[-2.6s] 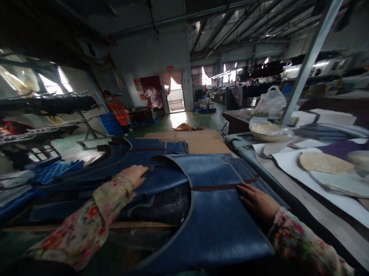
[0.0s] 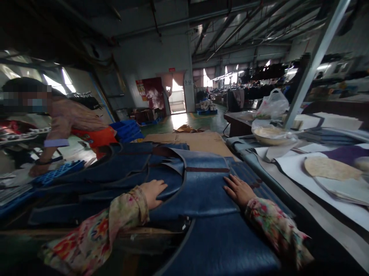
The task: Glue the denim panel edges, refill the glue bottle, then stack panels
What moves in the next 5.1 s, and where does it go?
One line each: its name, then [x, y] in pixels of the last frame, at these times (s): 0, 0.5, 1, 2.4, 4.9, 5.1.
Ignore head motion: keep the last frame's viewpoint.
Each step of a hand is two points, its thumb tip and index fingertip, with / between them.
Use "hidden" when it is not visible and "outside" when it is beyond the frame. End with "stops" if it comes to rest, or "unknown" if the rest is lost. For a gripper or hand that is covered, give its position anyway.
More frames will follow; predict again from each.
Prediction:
blue denim panel with brown stripe: [131, 163] [136, 163] hidden [201, 184] [199, 182] [199, 182]
blue denim panel with brown stripe: hidden hidden hidden [129, 158] [125, 124] [158, 117]
left hand: [163, 199]/[169, 185] [155, 156]/[152, 159] unknown
right hand: [224, 188]/[224, 178] [224, 188]/[224, 178] [224, 189]/[224, 178] [229, 193]/[225, 179] [226, 187]/[225, 178] [226, 186]/[224, 178]

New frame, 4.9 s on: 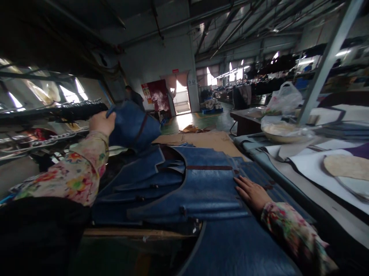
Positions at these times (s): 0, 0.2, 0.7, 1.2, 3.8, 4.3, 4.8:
blue denim panel with brown stripe: [134, 127] [165, 120] [202, 167] [203, 168] hidden hidden hidden
left hand: [117, 114]/[112, 117] [158, 110]/[157, 109] [209, 191]/[214, 191] [208, 189]/[213, 186] unknown
right hand: [237, 188]/[234, 179] [237, 187]/[234, 178] [236, 187]/[234, 178] [236, 187]/[234, 177] [224, 190]/[222, 179] stops

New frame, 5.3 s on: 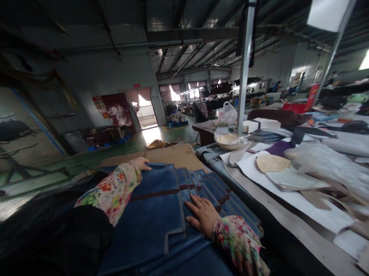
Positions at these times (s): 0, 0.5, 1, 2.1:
blue denim panel with brown stripe: [155, 209] [160, 203] [163, 203] [156, 207]
right hand: [186, 219]/[185, 202] [191, 220]/[185, 201] [194, 204]/[188, 194] [183, 210]/[182, 198]

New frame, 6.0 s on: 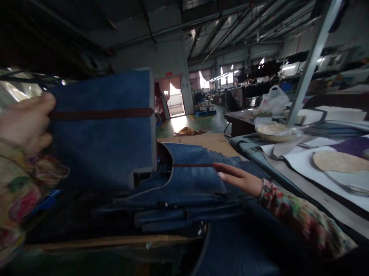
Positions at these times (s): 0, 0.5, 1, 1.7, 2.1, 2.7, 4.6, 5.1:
blue denim panel with brown stripe: hidden [172, 140] [187, 175] [187, 174] [187, 174] [187, 174] [187, 174] hidden
blue denim panel with brown stripe: hidden hidden hidden [149, 172] [151, 170] [137, 177] hidden [181, 170]
right hand: [220, 176]/[213, 166] [202, 162]/[200, 158] [210, 185]/[210, 172] [209, 188]/[208, 177] stops

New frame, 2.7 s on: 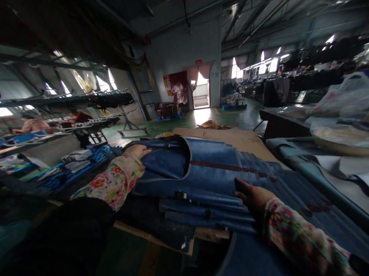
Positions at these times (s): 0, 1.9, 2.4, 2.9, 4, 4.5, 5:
blue denim panel with brown stripe: [161, 161] hidden [206, 164] [206, 164] [206, 164] [206, 164] hidden
blue denim panel with brown stripe: hidden [160, 158] [160, 158] [153, 157] [116, 143] [154, 122] [207, 164]
right hand: [237, 191]/[237, 179] [237, 192]/[237, 179] [238, 192]/[237, 179] [238, 187]/[231, 176] [240, 197]/[225, 186] [238, 199]/[225, 186] [237, 199]/[226, 187]

